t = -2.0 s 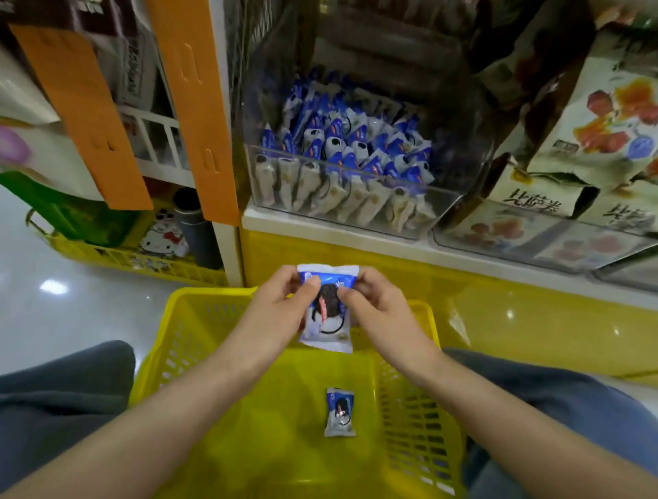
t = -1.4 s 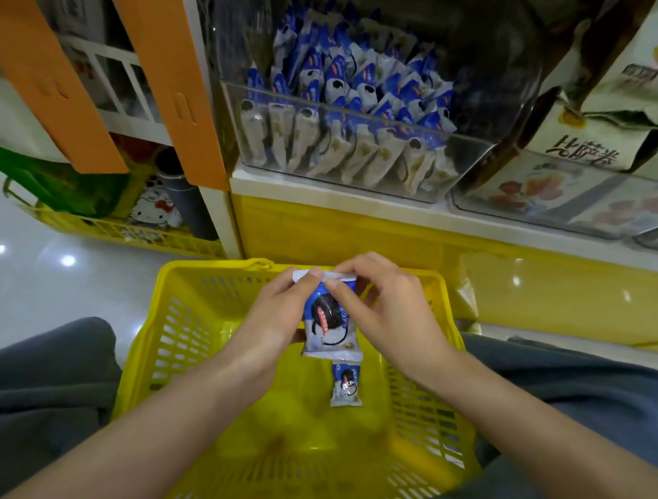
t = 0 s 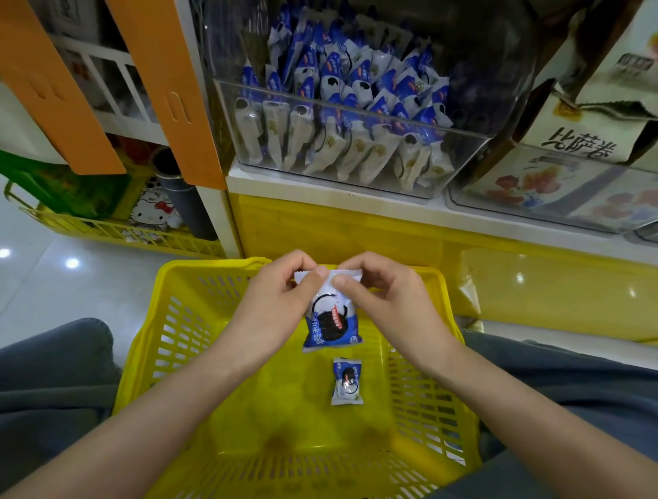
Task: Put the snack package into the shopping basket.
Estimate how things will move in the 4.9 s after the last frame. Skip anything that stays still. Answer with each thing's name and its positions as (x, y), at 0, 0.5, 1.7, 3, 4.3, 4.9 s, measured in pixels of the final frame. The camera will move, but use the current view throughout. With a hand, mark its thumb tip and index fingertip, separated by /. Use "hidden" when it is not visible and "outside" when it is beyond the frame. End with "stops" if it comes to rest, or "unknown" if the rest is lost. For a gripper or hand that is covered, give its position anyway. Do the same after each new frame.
blue and white cookie packet: (331, 310) (324, 262) (335, 274) (332, 299) (336, 265) (306, 227)
left hand: (328, 264)/(324, 286) (300, 241)/(330, 273) (316, 272)/(333, 245) (315, 249)/(328, 269) (343, 270)/(331, 256) (317, 218)/(327, 213)
right hand: (331, 275)/(329, 281) (341, 272)/(342, 272) (329, 272)/(332, 253) (334, 263)/(337, 268) (362, 236)/(361, 241) (318, 259)/(326, 253)

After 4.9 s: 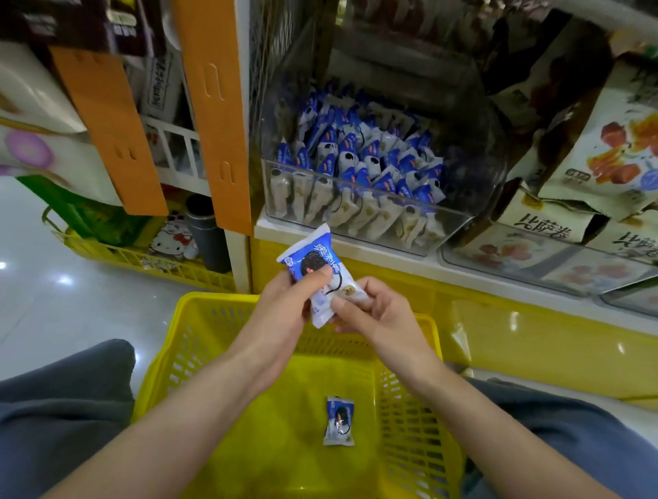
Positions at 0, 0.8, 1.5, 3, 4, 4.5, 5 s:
blue and white cookie packet: (322, 276) (286, 206) (304, 213) (309, 241) (305, 244) (334, 294) (327, 311)
blue and white cookie packet: hidden hidden (358, 92) (362, 130) (305, 111) hidden hidden
left hand: (332, 269)/(339, 265) (287, 197)/(290, 186) (300, 215)/(303, 195) (304, 227)/(313, 220) (304, 224)/(302, 215) (335, 276)/(333, 272) (329, 275)/(322, 293)
right hand: (329, 303)/(337, 299) (314, 135)/(339, 148) (359, 83)/(368, 64) (346, 141)/(364, 122) (310, 102)/(313, 99) (343, 272)/(338, 270) (332, 283)/(329, 285)

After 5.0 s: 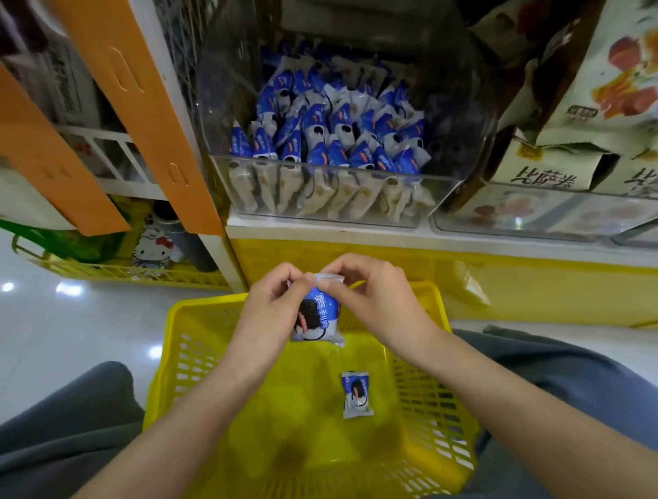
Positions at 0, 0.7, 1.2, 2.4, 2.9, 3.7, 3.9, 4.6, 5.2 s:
blue and white cookie packet: (317, 310) (327, 285) (312, 316) (317, 291) (316, 297) (311, 315) (308, 309) (309, 296) (312, 284)
left hand: (313, 271)/(307, 294) (308, 277)/(306, 270) (314, 289)/(318, 293) (290, 291)/(281, 263) (321, 294)/(320, 272) (317, 298)/(308, 292) (313, 291)/(301, 285) (307, 280)/(324, 273) (321, 294)/(314, 271)
right hand: (317, 279)/(315, 282) (347, 296)/(351, 278) (314, 310)/(313, 286) (340, 280)/(342, 281) (325, 286)/(325, 271) (321, 294)/(316, 291) (321, 295)/(312, 287) (321, 301)/(301, 295) (326, 265)/(322, 264)

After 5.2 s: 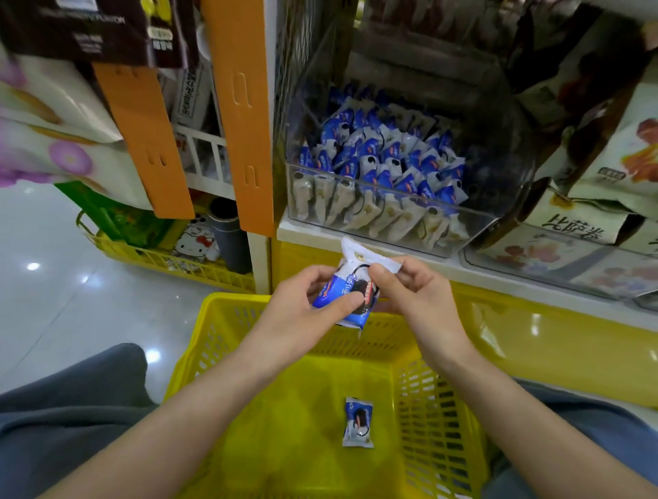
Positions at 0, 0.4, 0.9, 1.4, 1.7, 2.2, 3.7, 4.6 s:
blue and white cookie packet: (354, 285) (344, 226) (314, 184) (317, 189) (316, 183) (318, 163) (300, 192) (287, 187)
blue and white cookie packet: hidden hidden hidden hidden hidden (361, 141) (373, 143) (346, 123)
left hand: (361, 295)/(355, 275) (351, 231)/(345, 214) (321, 189)/(313, 173) (323, 192)/(314, 172) (322, 189)/(317, 169) (313, 166)/(319, 155) (292, 168)/(296, 164) (277, 161)/(279, 160)
right hand: (369, 270)/(365, 269) (376, 169)/(369, 157) (343, 135)/(370, 158) (332, 147)/(347, 149) (332, 147)/(349, 140) (358, 138)/(366, 108) (372, 121)/(371, 142) (342, 121)/(353, 117)

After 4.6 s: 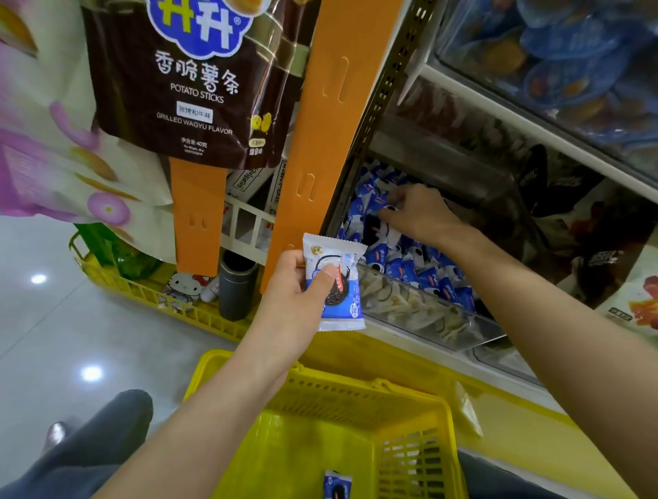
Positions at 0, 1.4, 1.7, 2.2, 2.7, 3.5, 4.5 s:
blue and white cookie packet: (334, 282) (372, 389) (379, 378) (377, 378) (383, 405) (388, 390) (378, 384)
left hand: (331, 257)/(328, 252) (375, 340)/(378, 361) (391, 348)/(389, 355) (375, 360)/(378, 354) (383, 368)/(384, 388) (398, 373)/(393, 365) (374, 352)/(370, 345)
right hand: (376, 208)/(384, 203) (385, 364)/(381, 365) (396, 353)/(393, 358) (375, 402)/(384, 360) (385, 372)/(383, 374) (405, 360)/(394, 364) (387, 390)/(384, 374)

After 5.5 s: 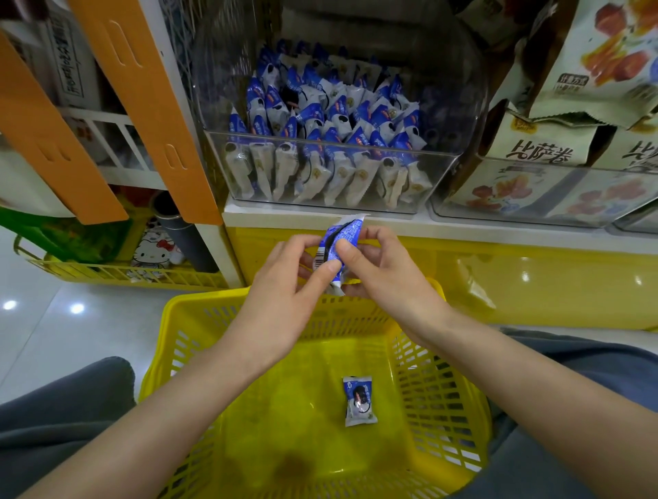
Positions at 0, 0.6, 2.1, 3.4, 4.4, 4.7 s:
blue and white cookie packet: (337, 253) (329, 269) (333, 255) (221, 129) (225, 83) (252, 124)
blue and white cookie packet: hidden hidden hidden (310, 110) (298, 63) (299, 103)
left hand: (335, 259)/(333, 242) (323, 261)/(324, 252) (336, 253)/(345, 240) (210, 119)/(225, 109) (213, 93)/(239, 89) (235, 128)/(258, 130)
right hand: (334, 241)/(341, 233) (316, 278)/(324, 244) (308, 272)/(332, 217) (311, 107)/(317, 103) (297, 36)/(292, 10) (302, 86)/(290, 77)

